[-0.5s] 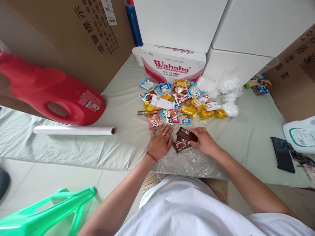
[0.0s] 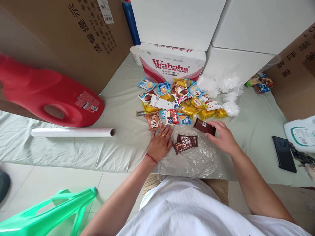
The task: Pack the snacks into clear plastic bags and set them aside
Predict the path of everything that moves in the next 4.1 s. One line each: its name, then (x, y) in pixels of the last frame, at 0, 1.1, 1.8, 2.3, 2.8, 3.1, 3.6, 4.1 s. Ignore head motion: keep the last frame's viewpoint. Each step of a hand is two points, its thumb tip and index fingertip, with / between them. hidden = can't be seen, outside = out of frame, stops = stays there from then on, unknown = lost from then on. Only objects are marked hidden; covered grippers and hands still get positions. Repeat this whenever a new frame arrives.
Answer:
brown chocolate snack packet: (204, 127) (216, 152) (216, 152) (216, 152) (210, 153) (216, 152) (184, 145) (181, 146)
right hand: (206, 135)/(204, 124) (191, 149)/(188, 141) (190, 147)/(182, 142) (184, 150)/(179, 142) (212, 155)/(207, 145) (218, 156)/(214, 145) (187, 152)/(182, 140) (185, 152)/(180, 140)

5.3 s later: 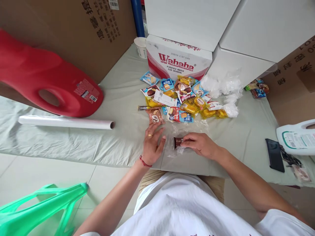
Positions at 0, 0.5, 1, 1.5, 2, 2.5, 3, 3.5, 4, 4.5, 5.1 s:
brown chocolate snack packets: (179, 143) (178, 141) (185, 141) (182, 143) (182, 143) (184, 143) (189, 146) (185, 143) (185, 142) (189, 143) (189, 143)
brown chocolate snack packet: (179, 142) (178, 141) (185, 141) (182, 142) (182, 143) (184, 142) (191, 147) (185, 143) (185, 142) (189, 143) (189, 143)
clear plastic bag: (186, 151) (182, 149) (188, 143) (184, 153) (184, 155) (183, 154) (184, 152) (189, 156) (192, 156) (191, 150) (191, 150)
left hand: (164, 136)/(166, 129) (169, 154)/(171, 142) (167, 144)/(168, 140) (164, 138)/(164, 145) (165, 138)/(163, 143) (162, 137)/(161, 142) (159, 140)/(158, 134) (175, 152)/(180, 146) (172, 154)/(179, 152) (170, 154)/(174, 142) (170, 144)/(171, 131)
right hand: (187, 144)/(179, 146) (186, 141)/(178, 144) (188, 159)/(184, 160) (186, 150)/(184, 136) (186, 149)/(182, 137) (187, 150)/(184, 137) (194, 137)/(189, 132) (192, 150)/(186, 137) (191, 148)/(186, 133) (204, 155)/(198, 152) (205, 172)/(199, 165)

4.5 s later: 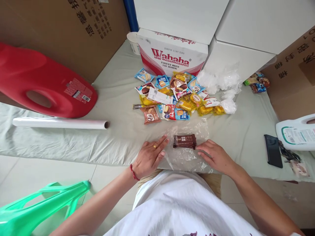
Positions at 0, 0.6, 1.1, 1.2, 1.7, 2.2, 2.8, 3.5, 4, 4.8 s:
clear plastic bag: (187, 149) (187, 149) (183, 148) (183, 146) (177, 137) (184, 136) (185, 138) (181, 139) (178, 140) (174, 144)
left hand: (165, 153)/(170, 140) (165, 142)/(166, 129) (158, 151)/(159, 134) (163, 177)/(167, 144) (151, 131)/(150, 130) (181, 147)/(190, 141) (179, 143)/(185, 138) (175, 141)/(178, 138) (163, 124)/(160, 121) (157, 143)/(153, 142)
right hand: (199, 153)/(194, 150) (201, 170)/(195, 162) (204, 153)/(200, 151) (204, 149)/(200, 148) (198, 132)/(199, 136) (197, 131)/(197, 131) (183, 118)/(184, 119) (186, 149)/(177, 147) (185, 148)/(175, 147) (183, 153)/(177, 148)

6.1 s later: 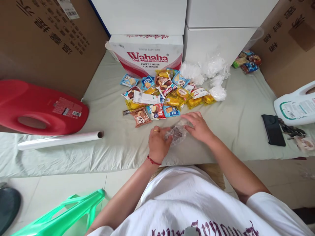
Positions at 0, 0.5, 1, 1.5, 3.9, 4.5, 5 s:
brown chocolate snack packets: (174, 134) (173, 135) (172, 140) (180, 133) (247, 60) stops
clear plastic bag: (176, 134) (174, 135) (172, 140) (180, 134) (247, 60) stops
crumpled clear plastic bag: (217, 81) (217, 81) (217, 81) (217, 81) (203, 68) (198, 65) (189, 101)
left hand: (171, 135)/(169, 128) (174, 137)/(166, 133) (176, 139)/(173, 138) (186, 147)/(189, 137) unknown
right hand: (183, 126)/(180, 118) (181, 130)/(180, 132) (180, 142)/(174, 137) (185, 138)/(182, 136) (203, 60)/(205, 65) (203, 61)/(204, 63) (189, 104)/(193, 104)

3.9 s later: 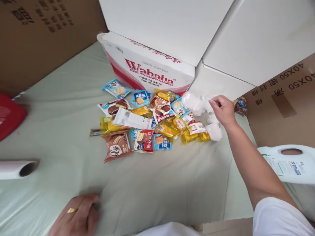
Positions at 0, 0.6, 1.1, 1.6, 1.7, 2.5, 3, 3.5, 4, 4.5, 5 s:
crumpled clear plastic bag: (211, 110) (206, 105) (192, 153) (174, 167) (173, 168) (169, 181) (163, 177) (165, 176) (169, 173) (178, 173) (180, 183)
right hand: (210, 100)/(211, 104) (210, 100)/(210, 102) (191, 153)/(194, 150) (179, 170)/(179, 170) (179, 171)/(178, 168) (197, 170)/(198, 171) (176, 172)/(176, 172) (183, 171)/(185, 168) (178, 168)/(178, 164) (184, 171)/(184, 168) (184, 180)/(182, 178)

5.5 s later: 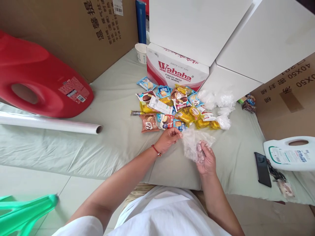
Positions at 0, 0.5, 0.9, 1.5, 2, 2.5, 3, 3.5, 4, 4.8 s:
crumpled clear plastic bag: (196, 144) (196, 146) (193, 151) (186, 149) (183, 151) (182, 147) (178, 153) (182, 168) (176, 166) (179, 159)
left hand: (184, 135)/(179, 137) (176, 125)/(171, 128) (177, 129)/(174, 132) (181, 137)/(178, 128) (182, 132)/(178, 135) (179, 129)/(174, 128) (152, 131)/(147, 132) (159, 169)/(159, 167) unknown
right hand: (202, 143)/(200, 144) (217, 149)/(215, 151) (220, 153)/(220, 152) (184, 134)/(184, 131) (181, 136)/(180, 133) (186, 135)/(183, 135) (198, 179)/(191, 178) (198, 149)/(196, 153) (188, 152)/(185, 155) (206, 148)/(204, 152)

